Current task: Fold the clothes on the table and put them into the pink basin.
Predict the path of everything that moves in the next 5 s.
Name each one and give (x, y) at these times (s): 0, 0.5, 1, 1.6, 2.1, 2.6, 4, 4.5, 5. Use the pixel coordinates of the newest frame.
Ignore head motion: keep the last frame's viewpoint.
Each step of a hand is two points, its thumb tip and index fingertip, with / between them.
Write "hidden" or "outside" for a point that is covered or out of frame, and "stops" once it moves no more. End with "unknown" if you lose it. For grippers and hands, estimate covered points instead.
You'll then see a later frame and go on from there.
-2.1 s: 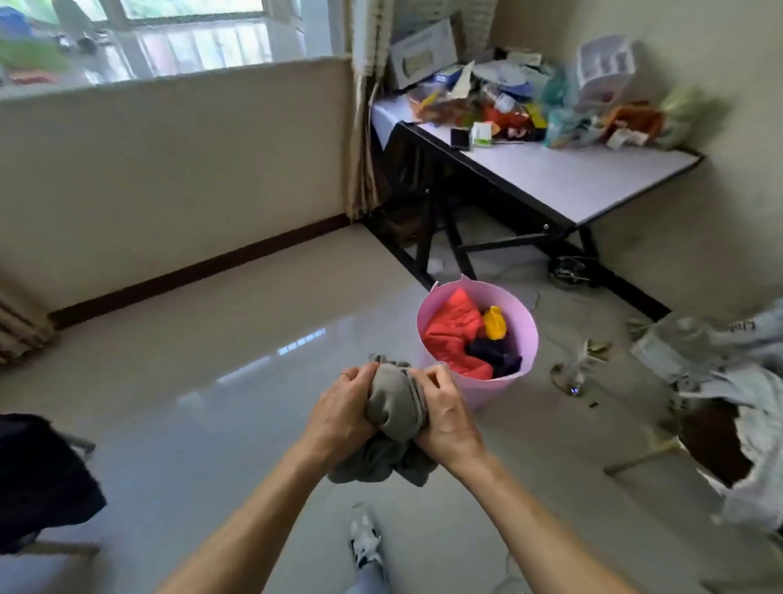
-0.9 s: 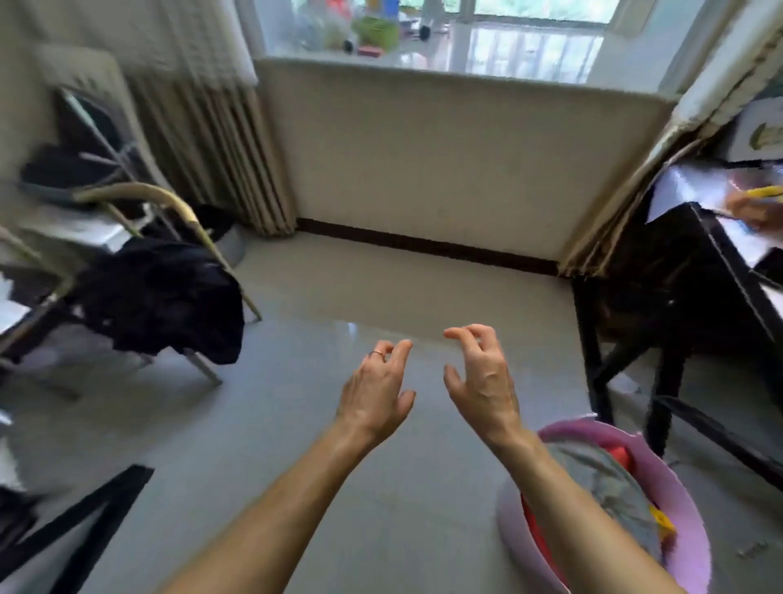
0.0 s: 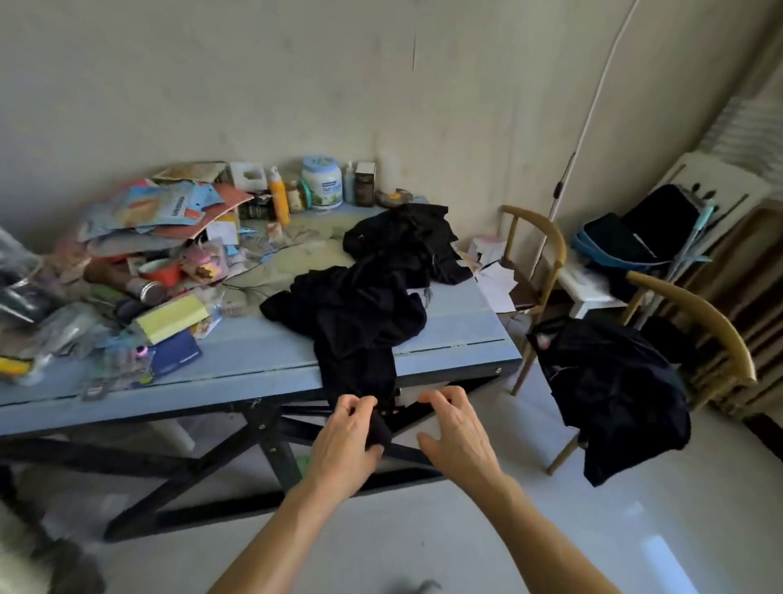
plain black garment: (352, 312) (345, 284) (332, 252) (339, 256) (333, 271) (336, 283) outside hidden hidden
left hand: (382, 442)/(377, 399) (326, 347)/(324, 321) (359, 309)/(348, 267) (330, 289)/(339, 246) (317, 297)/(332, 247) (322, 290)/(338, 277) outside unknown
right hand: (422, 430)/(419, 394) (372, 375)/(372, 355) (368, 267)/(363, 263) (349, 275)/(367, 237) (351, 305)/(353, 285) (329, 313)/(361, 266) outside unknown

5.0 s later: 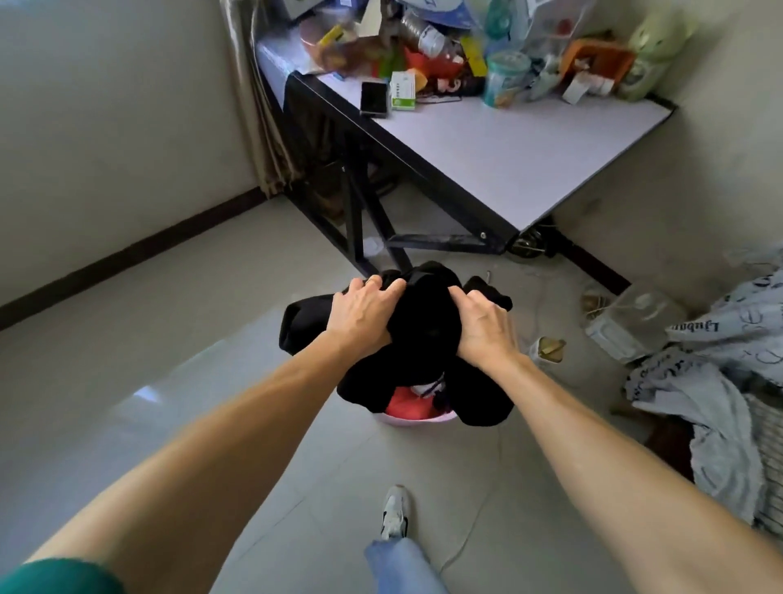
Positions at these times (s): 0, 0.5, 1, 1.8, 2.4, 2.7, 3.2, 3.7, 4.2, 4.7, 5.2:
plain black garment: (418, 337) (395, 367) stops
black garment with red trim: hidden hidden hidden hidden hidden hidden hidden hidden outside outside (102, 546)
left hand: (389, 330)/(396, 284) (303, 353)/(300, 330) outside unknown
right hand: (455, 321)/(448, 295) (415, 307)/(400, 296) outside unknown

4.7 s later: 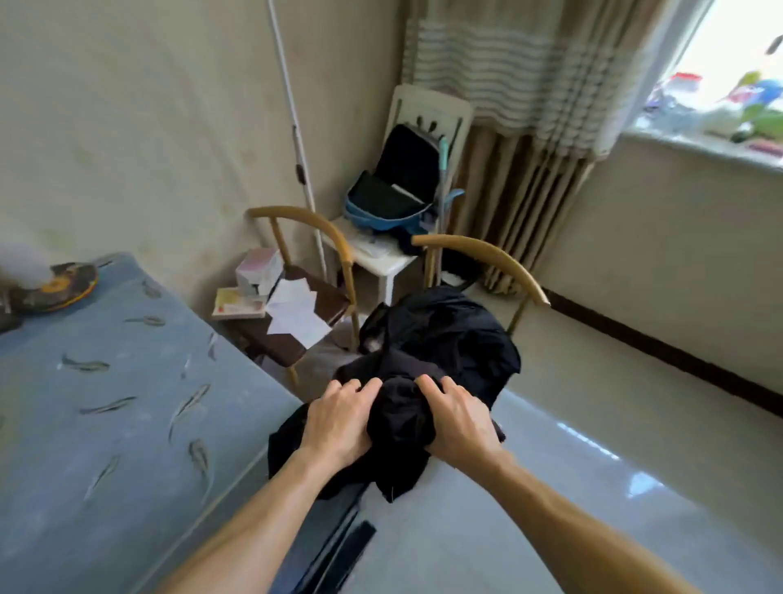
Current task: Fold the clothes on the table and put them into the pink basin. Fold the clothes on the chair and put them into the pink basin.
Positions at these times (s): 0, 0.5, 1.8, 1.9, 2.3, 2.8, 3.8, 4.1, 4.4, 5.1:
black garment with red trim: (394, 423) outside outside outside outside stops
left hand: (366, 417)/(376, 379) outside unknown
right hand: (420, 432)/(418, 384) outside unknown

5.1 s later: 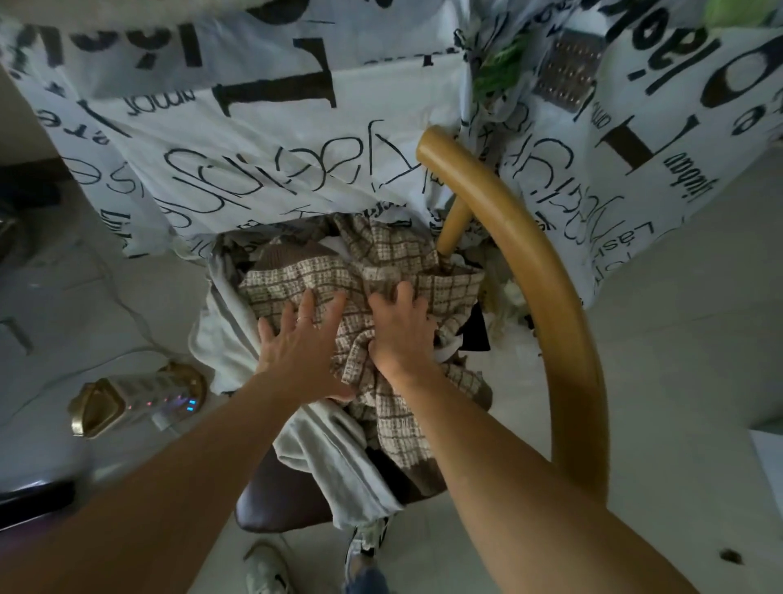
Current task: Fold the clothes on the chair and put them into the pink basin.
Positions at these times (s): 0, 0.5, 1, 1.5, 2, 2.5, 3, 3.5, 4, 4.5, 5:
beige plaid garment: (365, 325) (361, 304) (360, 306) (306, 355) (332, 342) (342, 329) outside outside outside outside outside
left hand: (355, 394)/(339, 286) (321, 318)/(325, 295) (352, 360)/(313, 286) (280, 458)/(228, 334) (302, 397)/(259, 297) (268, 363)/(275, 289) outside unknown
right hand: (377, 332)/(374, 300) (343, 336)/(336, 290) (373, 303)/(377, 276) (301, 410)/(297, 380) (340, 366)/(339, 263) (344, 356)/(336, 291) outside unknown

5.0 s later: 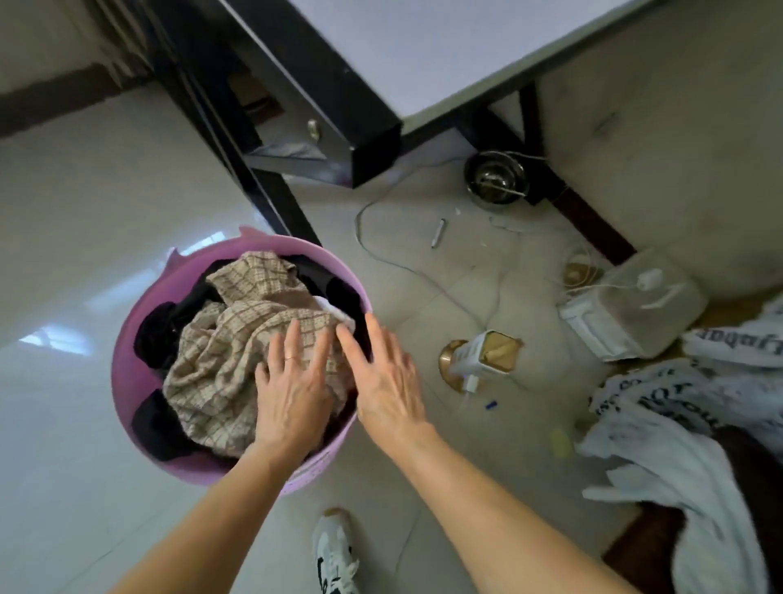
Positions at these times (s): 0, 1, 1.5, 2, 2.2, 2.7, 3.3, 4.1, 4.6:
light grey garment: (685, 490) (605, 573) (724, 561) outside outside outside (650, 555) (250, 347) (499, 287)
left hand: (325, 390)/(320, 332) outside outside outside outside outside (606, 552)/(614, 515) (217, 390)/(231, 305) outside
right hand: (375, 382)/(345, 323) outside/(756, 589) outside outside outside outside (653, 589)/(654, 544) (340, 376)/(303, 336) outside

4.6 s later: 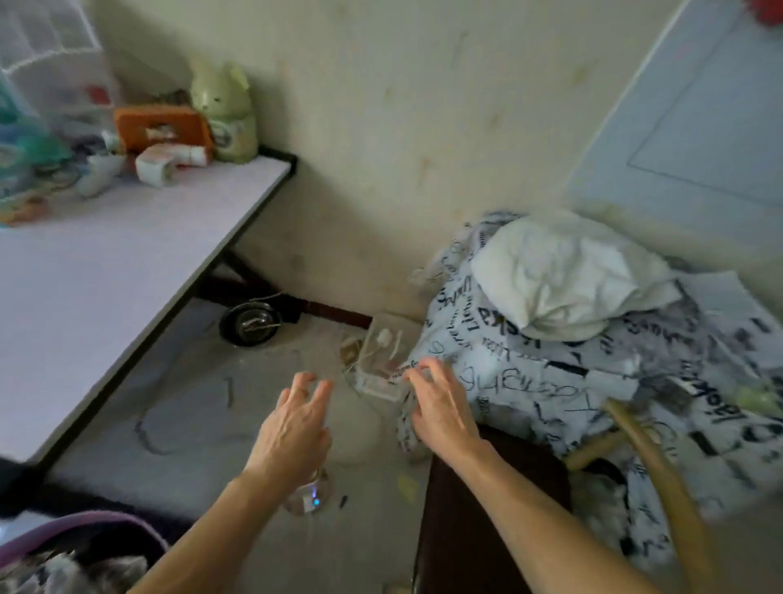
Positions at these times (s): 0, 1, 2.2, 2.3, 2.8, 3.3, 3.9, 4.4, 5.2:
cream white garment: (566, 276) (617, 242) (604, 271) (601, 273) (609, 272) (601, 248) (292, 387) outside outside
left hand: (320, 430)/(330, 382) (578, 320)/(582, 264) (549, 325)/(554, 252) (548, 325)/(552, 253) (539, 297)/(548, 256) (546, 289)/(525, 232) (297, 416)/(210, 360) outside outside
right hand: (422, 406)/(406, 377) (598, 310)/(598, 266) (587, 309)/(594, 289) (583, 313)/(589, 295) (591, 312)/(599, 295) (595, 266)/(586, 248) (333, 385)/(307, 353) outside outside

